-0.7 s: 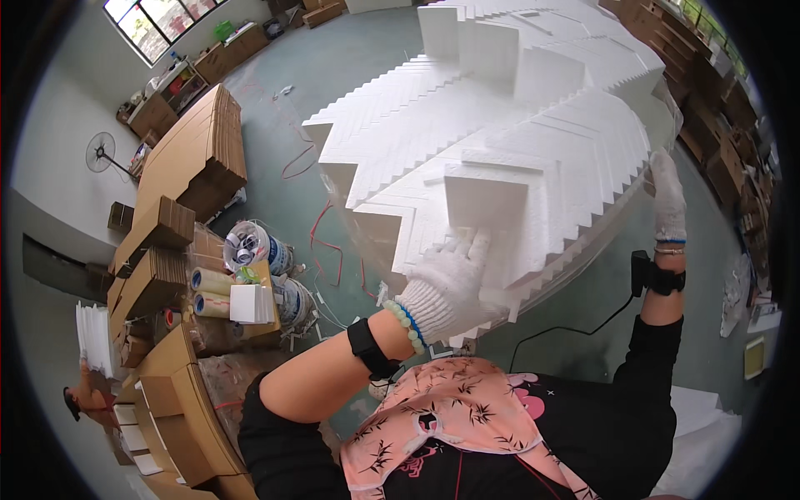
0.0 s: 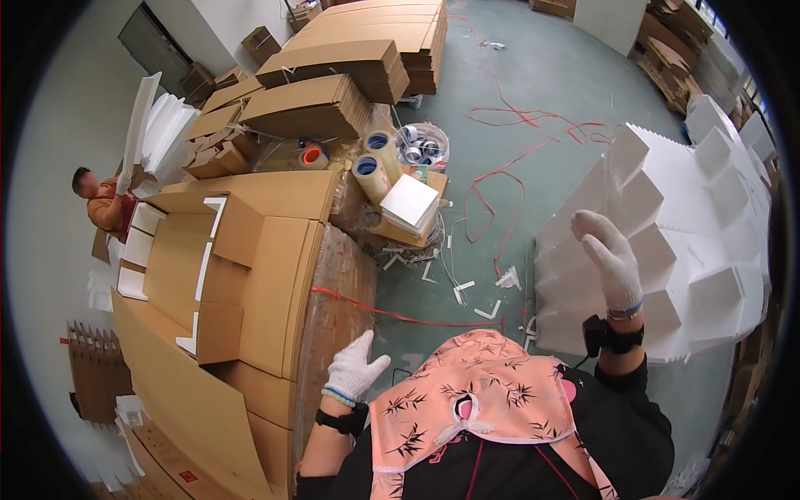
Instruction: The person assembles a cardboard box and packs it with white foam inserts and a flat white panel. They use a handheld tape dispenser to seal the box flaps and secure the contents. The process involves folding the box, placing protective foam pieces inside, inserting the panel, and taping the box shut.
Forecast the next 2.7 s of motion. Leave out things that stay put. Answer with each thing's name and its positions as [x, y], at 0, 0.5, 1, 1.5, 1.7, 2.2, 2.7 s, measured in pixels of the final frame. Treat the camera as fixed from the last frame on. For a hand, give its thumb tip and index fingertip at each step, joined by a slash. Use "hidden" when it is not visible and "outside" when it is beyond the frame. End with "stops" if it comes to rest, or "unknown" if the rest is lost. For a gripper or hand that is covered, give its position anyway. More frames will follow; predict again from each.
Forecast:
long brown cardboard strip: [325, 56] [325, 56] [326, 57] [285, 53] [192, 172] [201, 267] [195, 288]
left hand: [387, 360]/[366, 332] [308, 362]/[293, 359] [300, 347]/[291, 353] [192, 329]/[192, 325] [134, 361]/[147, 343] [151, 379]/[154, 371] [146, 343]/[139, 349]
right hand: [589, 237]/[581, 216] [383, 82]/[397, 68] [375, 69]/[377, 59] [338, 35]/[340, 39] [286, 78]/[288, 88] [215, 134]/[212, 151] [205, 188]/[179, 180]

